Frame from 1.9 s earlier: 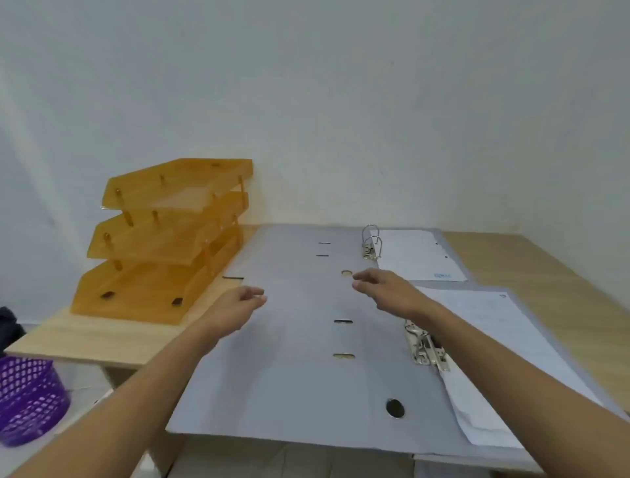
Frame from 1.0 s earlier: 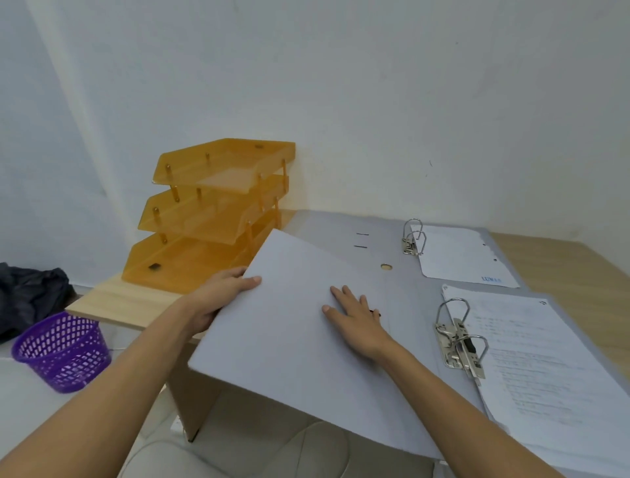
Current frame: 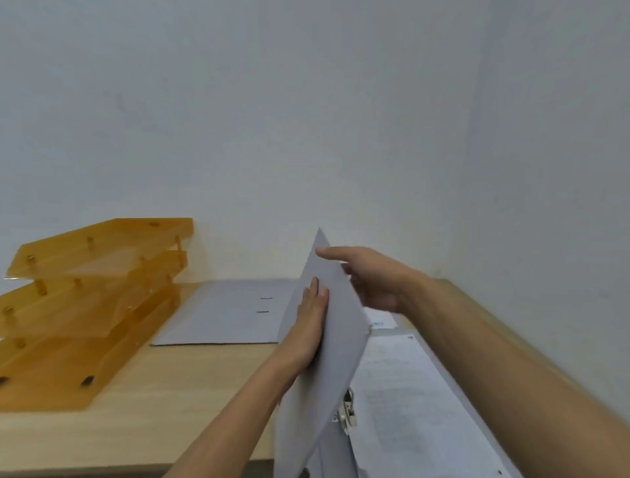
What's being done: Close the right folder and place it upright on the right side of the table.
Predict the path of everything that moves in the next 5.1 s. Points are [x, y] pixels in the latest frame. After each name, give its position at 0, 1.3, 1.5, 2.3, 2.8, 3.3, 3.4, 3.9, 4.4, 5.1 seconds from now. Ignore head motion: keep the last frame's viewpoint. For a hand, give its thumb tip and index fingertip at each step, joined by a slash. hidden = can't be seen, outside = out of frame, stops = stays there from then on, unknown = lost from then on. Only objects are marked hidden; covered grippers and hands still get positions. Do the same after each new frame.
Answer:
grey Bantex lever arch folder: [354, 379] [373, 409] [385, 414] [387, 387] [428, 320] [451, 309] [458, 306] [468, 273] [474, 255] [476, 253]
left hand: [332, 286]/[316, 278] [343, 369]/[309, 346] [353, 379]/[323, 349] [356, 346]/[363, 347] [457, 363]/[429, 303] [471, 412]/[452, 345] [473, 403]/[455, 340] [480, 335]/[460, 309] [486, 317]/[461, 297] [478, 318]/[461, 302]
right hand: [316, 255]/[313, 264] [354, 363]/[364, 342] [364, 368]/[375, 349] [354, 330]/[357, 306] [455, 314]/[460, 275] [469, 377]/[470, 341] [472, 366]/[472, 336] [483, 336]/[487, 343] [492, 319]/[501, 316] [488, 330]/[498, 312]

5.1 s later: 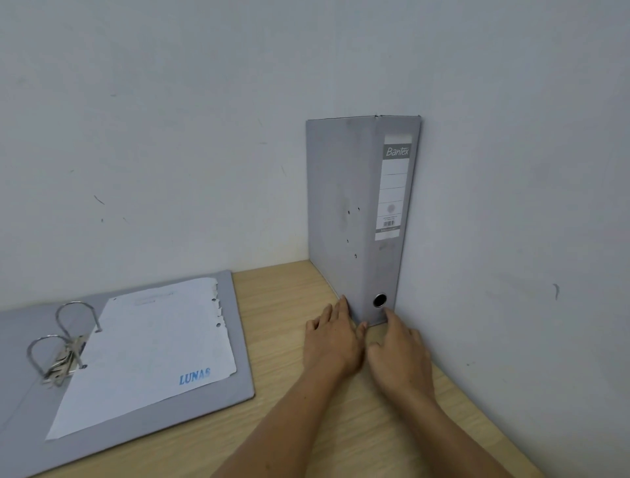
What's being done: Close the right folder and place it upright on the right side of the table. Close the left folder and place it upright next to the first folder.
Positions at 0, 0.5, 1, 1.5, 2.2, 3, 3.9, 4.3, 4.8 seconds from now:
grey Bantex lever arch folder: [98, 367] [98, 367] [98, 367] [98, 367] [102, 361] [33, 461] outside [81, 416] [131, 458]
left hand: [363, 319]/[341, 295] outside/[300, 418] outside outside outside unknown
right hand: [376, 342]/[388, 306] [339, 397]/[350, 360] outside/[128, 449] outside/[23, 431] outside unknown

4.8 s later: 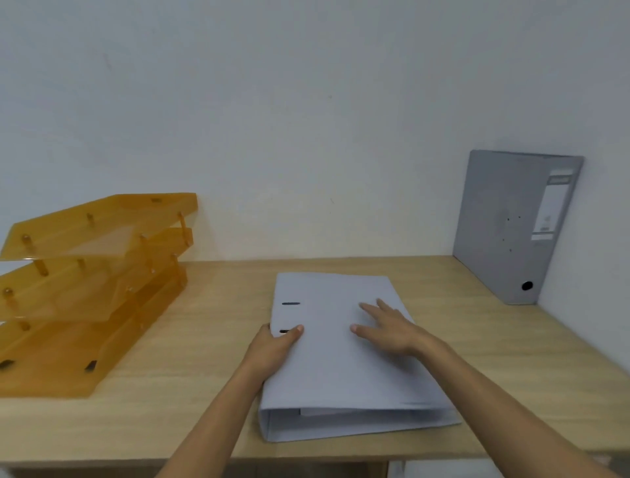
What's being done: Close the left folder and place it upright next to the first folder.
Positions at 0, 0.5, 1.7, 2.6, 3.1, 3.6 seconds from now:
grey Bantex lever arch folder: [345, 350] [352, 358] [435, 290] [487, 242] [488, 223] [487, 224]
left hand: [303, 329]/[302, 331] [296, 329]/[297, 344] [453, 354]/[423, 292] [498, 313]/[461, 280] [496, 286]/[463, 264] [493, 288]/[462, 266]
right hand: [351, 325]/[364, 303] [355, 337]/[368, 320] [462, 305]/[453, 273] [505, 317]/[499, 326] [501, 302]/[506, 296] [498, 305]/[502, 295]

